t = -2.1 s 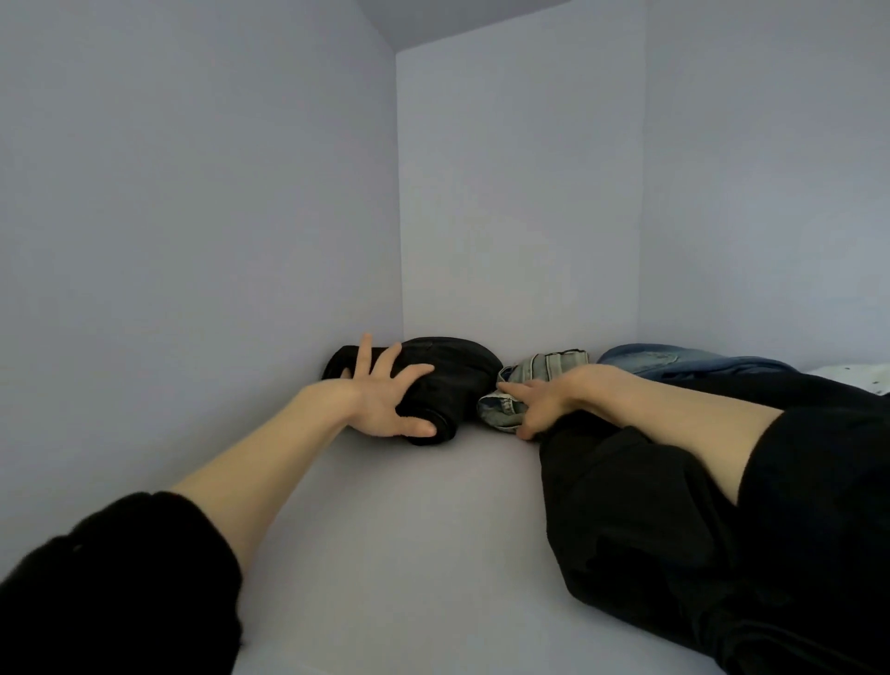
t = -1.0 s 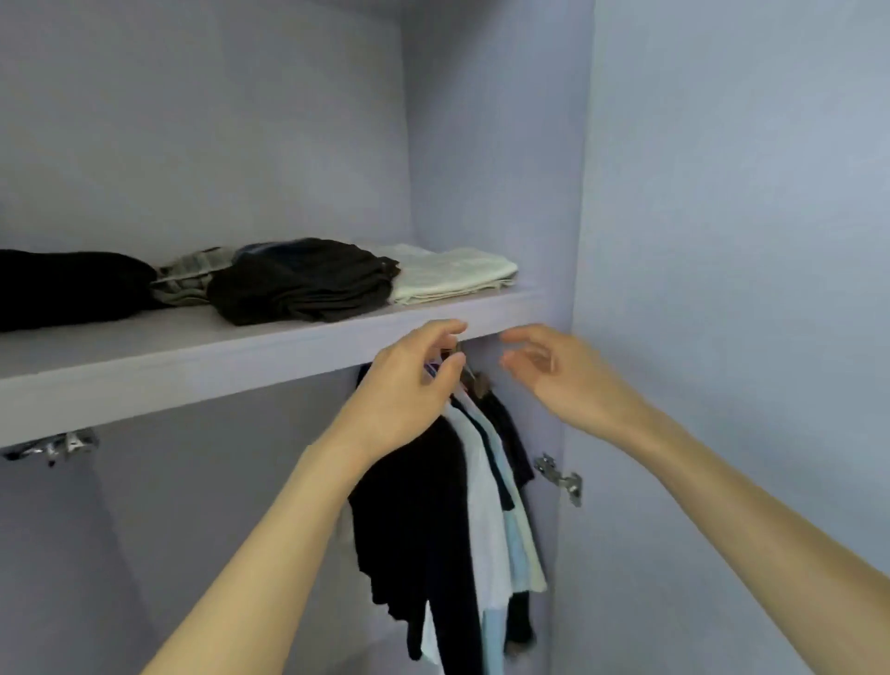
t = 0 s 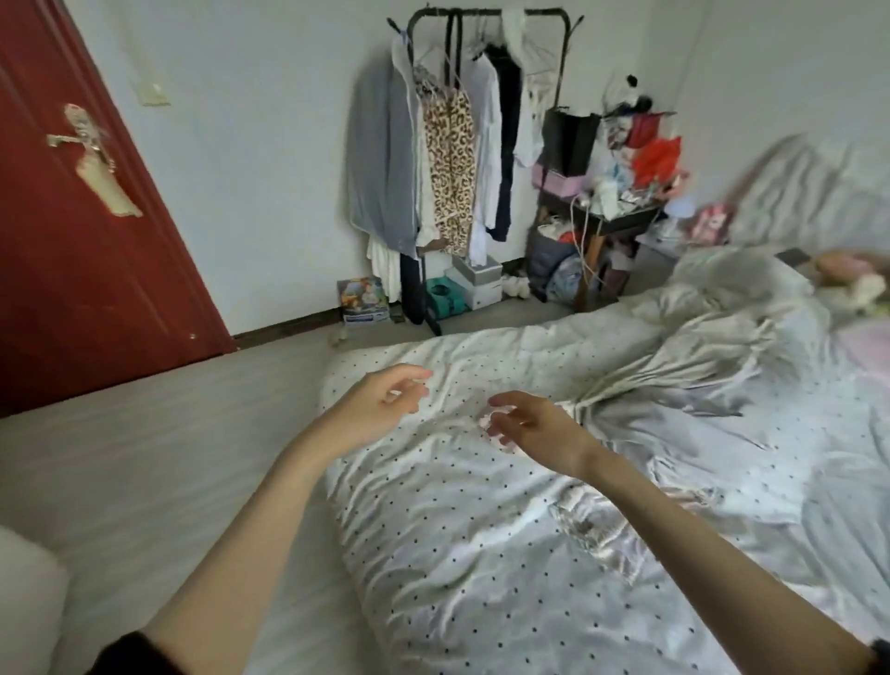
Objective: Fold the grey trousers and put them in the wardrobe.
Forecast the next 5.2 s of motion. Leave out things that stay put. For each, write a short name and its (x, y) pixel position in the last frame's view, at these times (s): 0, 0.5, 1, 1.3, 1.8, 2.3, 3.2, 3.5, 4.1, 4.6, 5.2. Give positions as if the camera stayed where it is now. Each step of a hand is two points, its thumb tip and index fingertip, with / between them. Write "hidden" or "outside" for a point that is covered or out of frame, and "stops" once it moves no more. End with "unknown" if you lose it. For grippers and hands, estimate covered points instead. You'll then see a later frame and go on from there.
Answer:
light grey drawstring trousers: (681, 431) (681, 431) (679, 429) (667, 409) (698, 402) (748, 457) (845, 520) (804, 497) (824, 486) (832, 481) (808, 489)
left hand: (424, 381)/(439, 373) (522, 371)/(530, 373) (565, 391)/(575, 395) (590, 391)/(602, 366) (678, 373)/(698, 356) (851, 342)/(852, 331) (845, 459)/(839, 460) (864, 383)/outside outside (856, 440)/(844, 434) outside
right hand: (489, 413)/(481, 401) (601, 390)/(597, 390) (631, 414)/(632, 412) (649, 379)/(640, 381) (800, 329)/(788, 323) outside outside (885, 470)/outside outside outside (859, 498)/outside

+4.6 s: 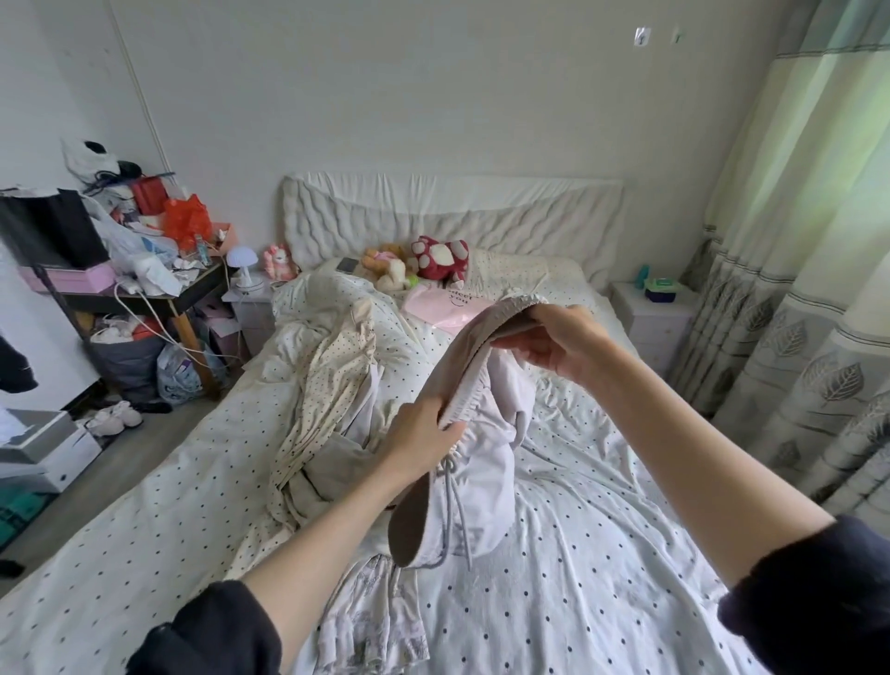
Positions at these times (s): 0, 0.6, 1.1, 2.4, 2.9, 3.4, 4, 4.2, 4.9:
light grey drawstring trousers: (473, 452) (468, 471) (478, 482) (557, 385) (674, 447) (696, 527) (708, 546) (686, 539) (679, 587)
left hand: (464, 420)/(455, 418) (509, 375)/(497, 378) (509, 371)/(511, 368) (595, 318)/(567, 312) outside outside (728, 615)/(745, 593) (670, 589)/(681, 574) (646, 655)/(634, 640)
right hand: (520, 324)/(497, 332) (493, 469)/(528, 453) (565, 459)/(571, 444) (760, 286)/(741, 276) outside outside (822, 663)/(809, 637) outside/(756, 635) outside

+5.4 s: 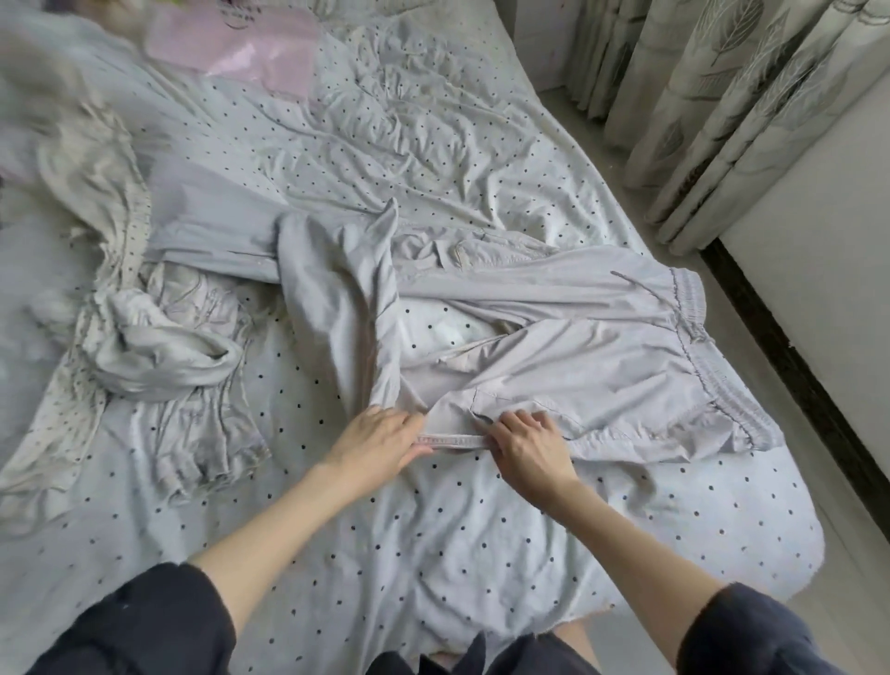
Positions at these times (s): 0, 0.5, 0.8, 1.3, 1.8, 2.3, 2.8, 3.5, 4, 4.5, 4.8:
light grey drawstring trousers: (480, 341) (471, 351) (461, 347) (415, 373) (384, 432) (344, 434) (344, 393) (354, 261) (329, 268) (349, 373) (330, 374)
left hand: (427, 453)/(410, 435) (261, 398)/(288, 390) (252, 412)/(268, 409) (115, 488)/(136, 466) (92, 632)/(112, 592) (125, 484)/(132, 453) (86, 428)/(102, 397) (173, 284)/(191, 244) (46, 320)/(71, 298) (72, 422)/(107, 410) (66, 365)/(84, 331)
right hand: (496, 461)/(498, 451) (491, 447)/(495, 440) (343, 427)/(358, 420) (346, 493)/(347, 493) (342, 563)/(348, 548) (211, 457)/(221, 436) (201, 361)/(217, 364) (243, 265)/(235, 262) (243, 291)/(225, 279) (242, 393)/(230, 388) (250, 429)/(225, 418)

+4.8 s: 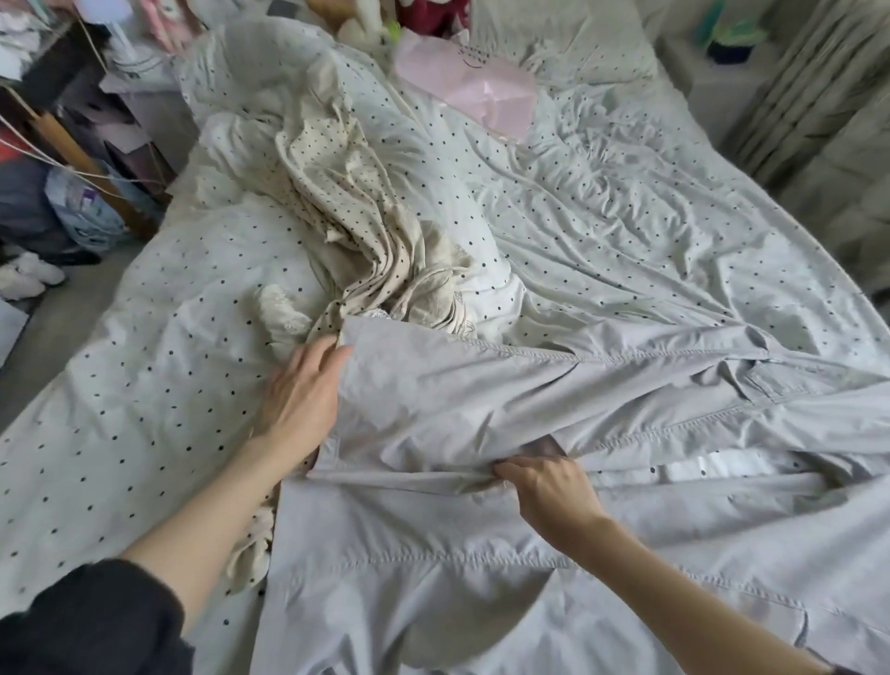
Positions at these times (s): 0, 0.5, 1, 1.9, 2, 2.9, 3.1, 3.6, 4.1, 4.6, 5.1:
light grey drawstring trousers: (688, 480) (680, 474) (695, 494) (693, 492) (702, 489) (763, 540) (790, 526) (740, 454) (745, 439) (807, 436) (703, 437)
left hand: (319, 383)/(343, 346) (401, 296)/(406, 297) (453, 372)/(472, 345) outside/(885, 513) outside outside outside (824, 350)/(812, 354) (759, 364)/(747, 360) (651, 456)/(641, 436) (523, 582)/(519, 509)
right hand: (529, 517)/(503, 497) (519, 487)/(494, 475) (578, 462)/(568, 447) outside outside outside outside outside (842, 419)/(837, 390) (754, 412)/(738, 368) (591, 478)/(568, 445)

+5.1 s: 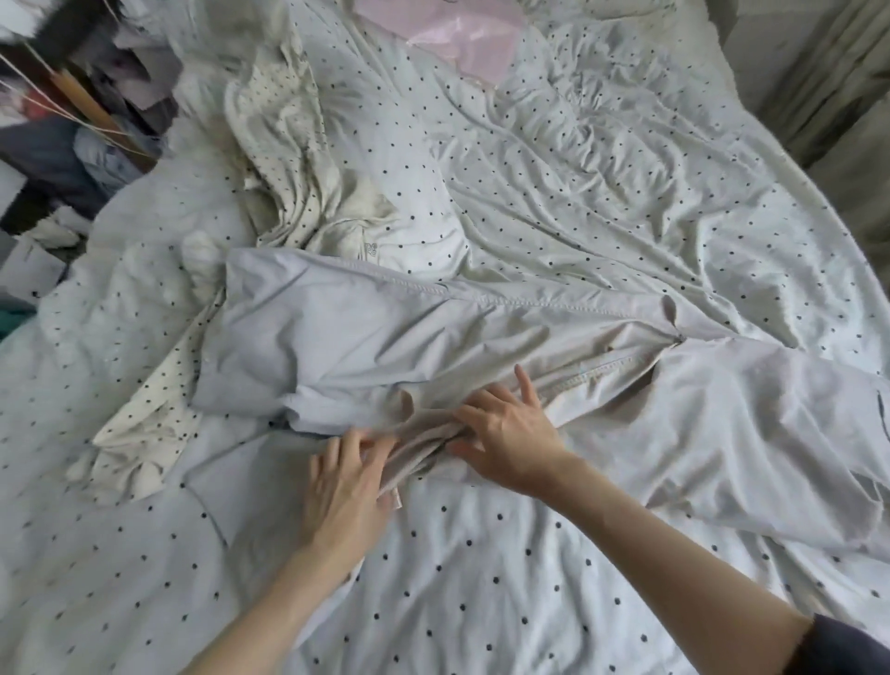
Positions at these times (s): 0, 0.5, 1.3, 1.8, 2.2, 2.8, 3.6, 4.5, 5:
light grey drawstring trousers: (584, 404) (545, 399) (521, 395) (501, 400) (494, 380) (477, 363) (450, 354) (491, 357) (641, 397)
left hand: (378, 528)/(386, 460) (246, 455)/(258, 448) (250, 493)/(237, 442) (135, 399)/(133, 403) (197, 200)/(182, 190) (217, 267)/(217, 267) (224, 332)/(228, 349) (284, 300)/(294, 258) (458, 372)/(469, 364)
right hand: (445, 435)/(438, 402) (374, 448)/(374, 426) (343, 454)/(342, 428) (326, 387)/(331, 386) (337, 255)/(350, 224) (365, 254)/(375, 271) (271, 353)/(288, 307) (398, 266)/(399, 276) (501, 339)/(501, 306)

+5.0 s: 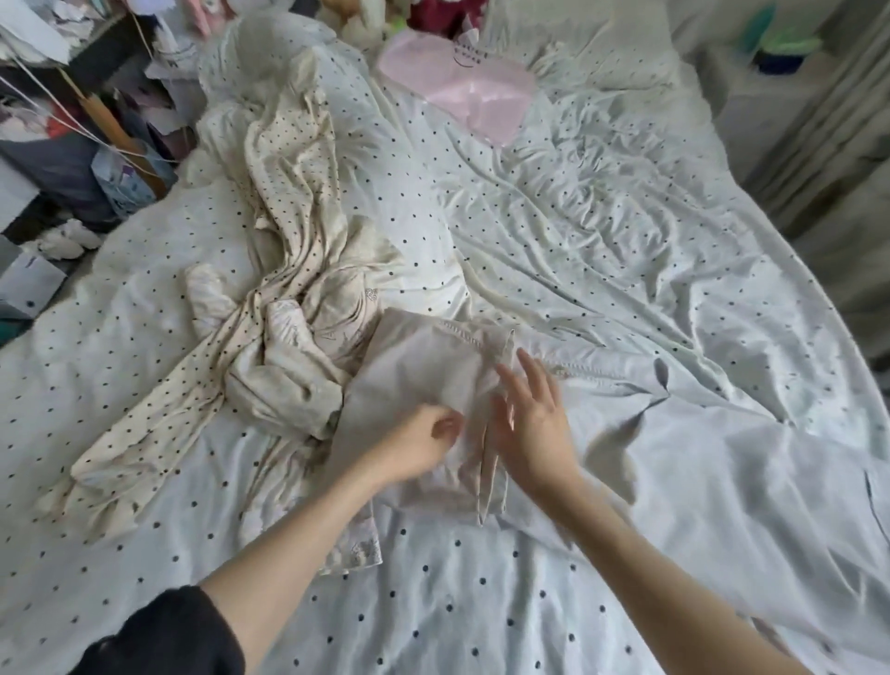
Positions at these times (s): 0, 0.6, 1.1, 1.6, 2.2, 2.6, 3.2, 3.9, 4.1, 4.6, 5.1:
light grey drawstring trousers: (633, 466) (595, 459) (730, 482) (740, 495) (737, 489) (773, 493) (720, 489) (745, 495) (772, 512) (734, 514) (730, 517)
left hand: (451, 426)/(463, 417) (370, 399)/(373, 400) (590, 382)/(601, 335) (529, 405)/(499, 393) (542, 381)/(564, 361) (676, 415)/(695, 391) (603, 439)/(583, 434) (848, 497)/(784, 439) (815, 524)/(815, 492) (739, 525)/(735, 481) (724, 512)/(726, 465)
right hand: (496, 397)/(498, 363) (445, 455)/(450, 411) (649, 379)/(613, 377) (608, 448)/(621, 401) (561, 419)/(578, 371) (701, 413)/(651, 402) (645, 474)/(658, 431) (832, 476)/(744, 474) outside/(854, 489) (769, 531)/(787, 493) outside

